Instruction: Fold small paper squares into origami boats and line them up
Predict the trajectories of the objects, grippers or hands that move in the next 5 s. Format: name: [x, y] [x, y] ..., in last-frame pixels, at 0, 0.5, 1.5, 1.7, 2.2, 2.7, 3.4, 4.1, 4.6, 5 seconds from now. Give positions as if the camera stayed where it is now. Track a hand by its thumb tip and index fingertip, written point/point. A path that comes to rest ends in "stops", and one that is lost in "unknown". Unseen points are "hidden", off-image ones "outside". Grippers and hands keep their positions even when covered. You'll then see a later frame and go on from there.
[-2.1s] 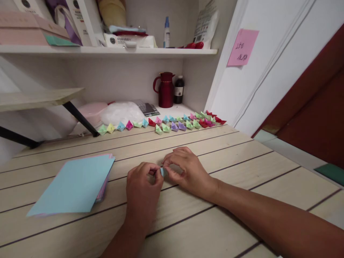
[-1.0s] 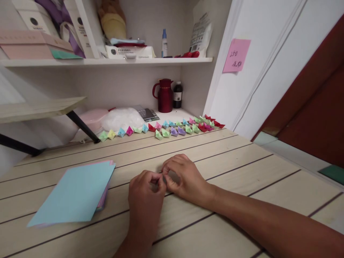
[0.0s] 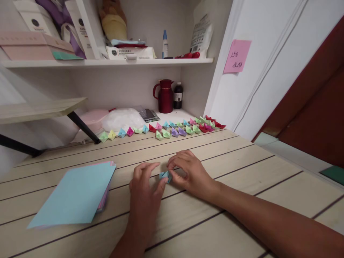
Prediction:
light blue folded paper boat: [166, 176] [163, 181] [164, 181] [164, 180] [162, 180] [161, 181] [163, 180] stops
left hand: [161, 177]/[159, 166] [158, 181]/[163, 181] [159, 183]/[163, 185] [158, 183]/[162, 183] [158, 184]/[162, 183] [159, 189]/[160, 181] [157, 187]/[161, 181] [161, 183]/[161, 181] stops
right hand: [173, 171]/[171, 173] [168, 176]/[167, 178] [174, 181]/[164, 175] [173, 180]/[164, 176] [169, 185]/[166, 179] [168, 182]/[164, 179] [170, 182]/[163, 177] [172, 183]/[161, 179] [178, 183]/[165, 177] [172, 183]/[165, 179]

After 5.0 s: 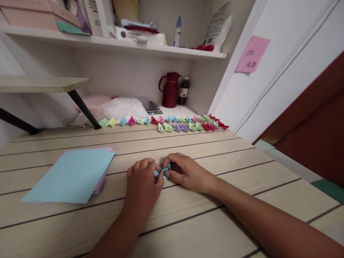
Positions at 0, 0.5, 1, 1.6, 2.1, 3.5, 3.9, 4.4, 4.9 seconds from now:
right hand: [170, 174]/[164, 169] [173, 172]/[162, 163] [173, 169]/[159, 160] [171, 169]/[164, 167] [170, 169]/[167, 167] [176, 175]/[168, 178] [176, 177]/[162, 178] [178, 181]/[164, 179] [170, 173]/[163, 167]

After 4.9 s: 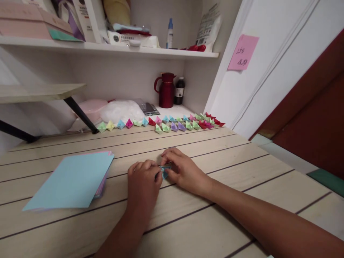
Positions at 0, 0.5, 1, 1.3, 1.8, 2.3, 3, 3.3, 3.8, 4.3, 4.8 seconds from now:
left hand: [158, 172]/[162, 174] [158, 173]/[161, 174] [159, 172]/[162, 174] [160, 173]/[163, 173] [159, 178]/[159, 172] [160, 179]/[158, 173] [157, 175]/[166, 166] [161, 175]/[166, 171] [161, 174]/[162, 175] [164, 174]/[165, 171] [167, 180]/[170, 174]
right hand: [169, 173]/[162, 167] [170, 174]/[162, 168] [170, 170]/[167, 172] [170, 171]/[163, 166] [168, 171]/[160, 170] [169, 172]/[161, 174] [170, 171]/[169, 170] [172, 168]/[172, 167] stops

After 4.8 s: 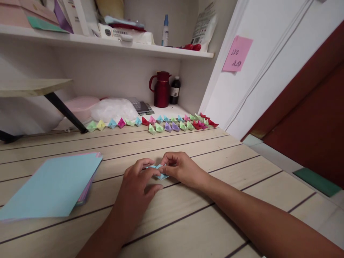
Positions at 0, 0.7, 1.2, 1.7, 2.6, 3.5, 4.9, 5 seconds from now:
light blue folded paper boat: [157, 171] [158, 175] [157, 169] [153, 163] [150, 163] [148, 168] [151, 166] [151, 165]
left hand: [157, 184]/[161, 177] [155, 178]/[156, 183] [150, 173]/[151, 178] [147, 171]/[149, 176] [149, 172]/[150, 176] [148, 170]/[142, 163] [147, 171]/[154, 170] [147, 171]/[154, 170]
right hand: [160, 172]/[162, 171] [160, 176]/[161, 179] [162, 159]/[155, 165] [160, 171]/[160, 161] [159, 168]/[152, 171] [160, 168]/[165, 169] [159, 169]/[157, 171] [159, 169]/[157, 170]

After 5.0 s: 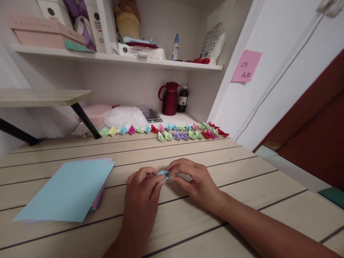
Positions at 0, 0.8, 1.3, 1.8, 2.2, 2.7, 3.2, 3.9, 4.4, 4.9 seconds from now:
light blue folded paper boat: [164, 174] [163, 177] [164, 175] [162, 176] [164, 174] [167, 173] [167, 176] [168, 183] [157, 172] [168, 178]
left hand: [160, 180]/[166, 179] [160, 181]/[162, 182] [159, 180]/[162, 180] [158, 182]/[162, 182] [161, 179]/[161, 182] [164, 179]/[163, 184] [160, 172]/[153, 167] [167, 182]/[164, 191] [160, 172]/[160, 184] [169, 177]/[166, 191]
right hand: [173, 178]/[171, 180] [174, 177]/[174, 179] [175, 177]/[170, 180] [174, 175]/[165, 182] [169, 177]/[174, 169] [169, 176]/[171, 173] [170, 171]/[174, 167] [170, 176]/[170, 170] [173, 166]/[164, 176] [172, 172]/[171, 184]

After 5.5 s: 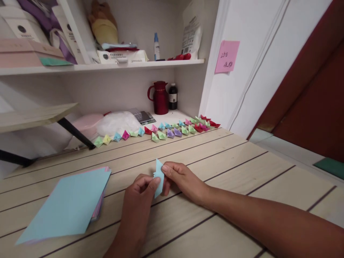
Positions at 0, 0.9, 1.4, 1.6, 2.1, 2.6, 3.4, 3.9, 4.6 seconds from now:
light blue folded paper boat: [159, 178] [152, 176] [154, 178] [150, 175] [140, 175] [144, 180] [159, 167] [158, 172] [159, 175]
left hand: [160, 176]/[160, 189] [155, 176]/[157, 189] [154, 177]/[157, 187] [152, 176]/[154, 185] [144, 173]/[146, 182] [142, 173]/[148, 186] [158, 178]/[150, 169] [156, 176]/[156, 180] [156, 182]/[157, 178]
right hand: [165, 165]/[163, 182] [156, 179]/[156, 196] [152, 187]/[159, 199] [151, 187]/[158, 193] [159, 185]/[152, 177] [157, 185]/[147, 180] [166, 163]/[171, 164] [161, 173]/[165, 171] [161, 173]/[166, 177]

